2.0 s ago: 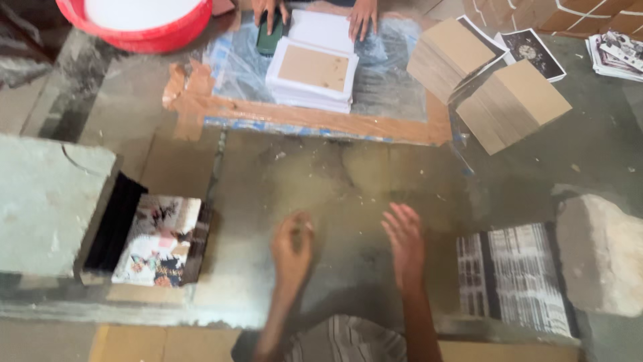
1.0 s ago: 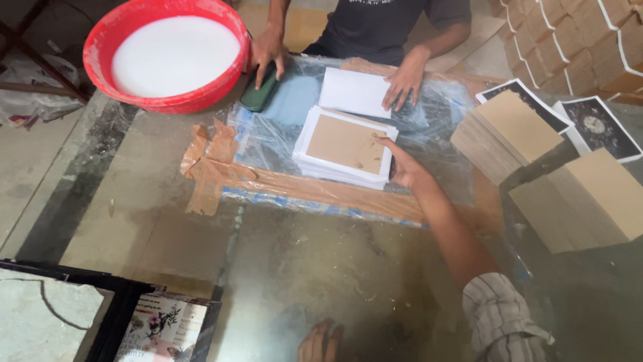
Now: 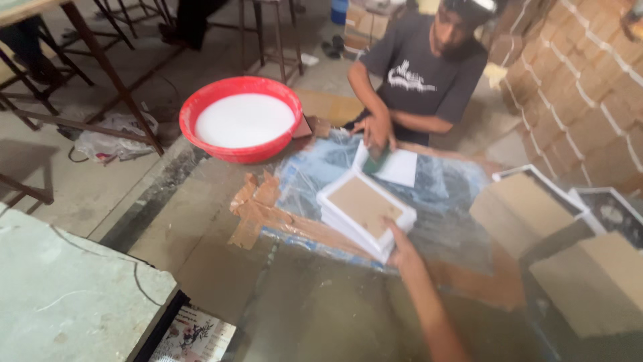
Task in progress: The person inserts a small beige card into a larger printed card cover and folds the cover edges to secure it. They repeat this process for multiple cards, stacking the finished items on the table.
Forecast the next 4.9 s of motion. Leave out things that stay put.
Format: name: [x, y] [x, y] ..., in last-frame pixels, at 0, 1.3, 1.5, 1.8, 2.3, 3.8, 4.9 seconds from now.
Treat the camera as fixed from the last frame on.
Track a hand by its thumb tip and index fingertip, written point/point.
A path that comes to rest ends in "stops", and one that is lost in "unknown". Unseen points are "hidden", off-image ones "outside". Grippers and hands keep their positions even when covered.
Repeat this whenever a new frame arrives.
stack of printed card covers: [364, 211] outside outside stops
right hand: [384, 222]/[380, 223] outside outside outside outside outside outside

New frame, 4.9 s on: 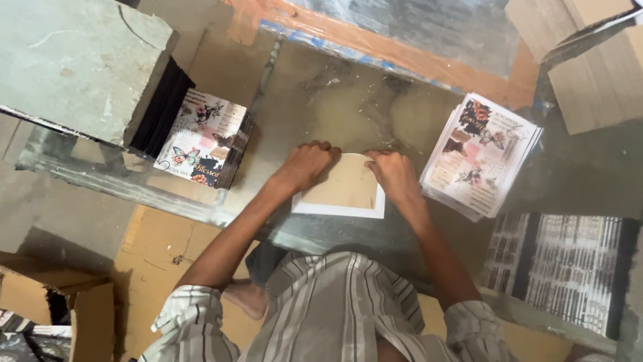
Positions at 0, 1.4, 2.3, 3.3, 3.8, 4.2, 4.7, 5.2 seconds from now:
printed cover with beige card: [341, 185] [335, 186] [330, 160] [310, 166] [310, 166] [310, 166] [310, 166] [323, 166]
left hand: [323, 169]/[333, 159] [318, 166]/[304, 143] [296, 157]/[295, 173] [262, 249]/[254, 262] [285, 274]/[277, 273] [281, 225]/[275, 223] [269, 264]/[264, 262] [308, 167]/[291, 155]
right hand: [365, 167]/[364, 156] [335, 204]/[384, 159] [339, 299]/[337, 285] [395, 321]/[400, 311] [391, 301]/[394, 297] [395, 255]/[399, 251] [406, 312]/[406, 308] [355, 212]/[365, 188]

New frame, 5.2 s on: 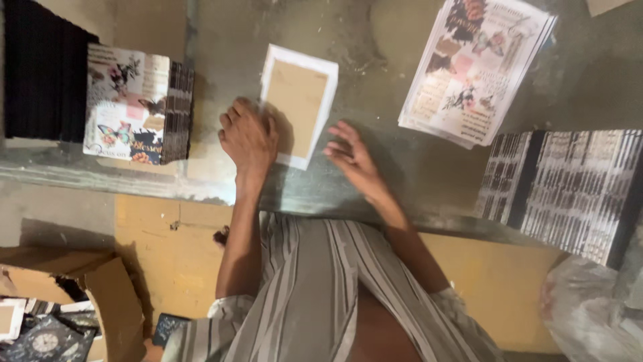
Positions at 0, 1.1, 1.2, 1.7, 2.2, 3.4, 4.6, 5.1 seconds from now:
printed cover with beige card: [295, 105] [324, 140] [322, 136] [324, 136] [320, 135] [320, 135] [337, 134] [324, 139]
left hand: [271, 113]/[248, 103] [295, 133]/[317, 112] [301, 126]/[315, 104] [304, 129]/[312, 113] [305, 127]/[311, 117] [277, 145]/[242, 106] [309, 127]/[316, 126] [295, 87]/[309, 97]
right hand: [333, 153]/[342, 124] [350, 137]/[348, 112] [347, 131]/[345, 104] [349, 133]/[349, 119] [320, 149]/[321, 117] [334, 153]/[344, 118] [343, 140]/[374, 105] [360, 85]/[348, 92]

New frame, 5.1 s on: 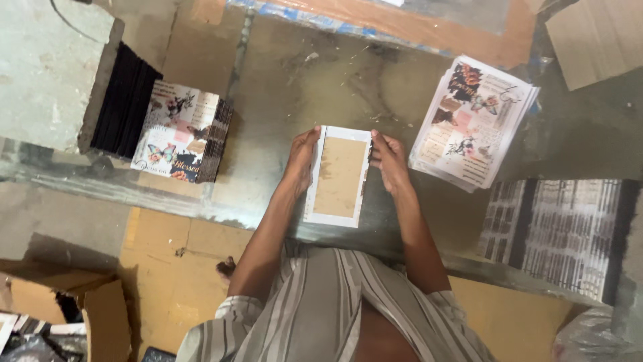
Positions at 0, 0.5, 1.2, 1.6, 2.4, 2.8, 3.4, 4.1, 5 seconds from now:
printed cover with beige card: [339, 177] [338, 177] [335, 180] [331, 187] [329, 185] [333, 183] [330, 186] [325, 190] [325, 191]
left hand: [320, 128]/[331, 138] [329, 133]/[337, 138] [324, 139]/[327, 142] [321, 156]/[325, 128] [315, 166]/[327, 157] [320, 190]/[329, 173] [324, 207]/[330, 189] [361, 115]/[359, 78] [354, 109]/[357, 93]
right hand: [377, 132]/[365, 137] [368, 138]/[365, 133] [360, 149]/[363, 129] [352, 154]/[355, 146] [334, 177]/[337, 148] [336, 177]/[339, 157] [331, 211]/[345, 159] [323, 217]/[369, 158] [323, 217]/[369, 165]

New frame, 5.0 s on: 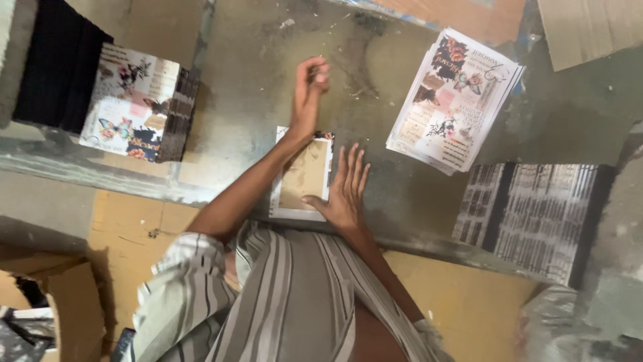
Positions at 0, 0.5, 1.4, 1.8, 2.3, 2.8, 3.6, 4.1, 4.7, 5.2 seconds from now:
printed cover with beige card: [302, 175] [321, 120] [326, 171] [326, 171] [323, 174] [324, 178] [325, 179] [318, 183] [314, 188] [308, 187]
left hand: [333, 88]/[336, 70] [287, 102]/[294, 118] [304, 127]/[315, 139] [301, 125]/[312, 130] [303, 130]/[319, 143] [316, 141]/[325, 135] [309, 167]/[311, 123] [306, 175]/[318, 153] [343, 118]/[348, 102] [355, 118]/[359, 97]
right hand: [301, 201]/[349, 147] [328, 184]/[373, 151] [364, 137]/[353, 141] [356, 142]/[350, 144] [353, 142]/[346, 146] [353, 140]/[345, 142] [341, 151]/[339, 143] [324, 177]/[321, 141] [321, 173]/[334, 148] [315, 173]/[368, 139]

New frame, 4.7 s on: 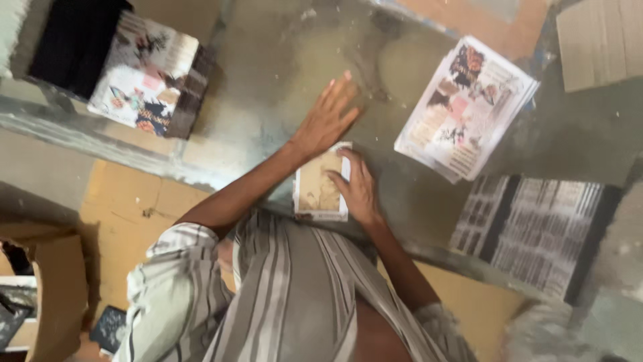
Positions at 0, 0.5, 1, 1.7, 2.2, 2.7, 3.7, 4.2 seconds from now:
printed cover with beige card: [321, 183] [316, 182] [306, 183] [113, 72] [145, 81] stops
printed cover with beige card: [468, 108] [468, 108] [468, 108] [468, 108] [474, 104] [479, 99] [455, 203] [400, 201]
printed butterfly cover: hidden hidden hidden hidden hidden hidden [364, 116] [450, 59]
left hand: [354, 116]/[361, 100] [366, 117]/[372, 96] [333, 146]/[321, 143] [173, 123]/[145, 84] [217, 125]/[209, 103] [309, 131]/[315, 115] [341, 101]/[332, 101] [443, 62]/[422, 60]
right hand: [327, 170]/[342, 145] [321, 169]/[378, 139] [315, 209]/[363, 159] [401, 141]/[407, 132] [428, 134]/[433, 129] [478, 147]/[475, 149] [531, 245]/[527, 230] [465, 227]/[463, 218]

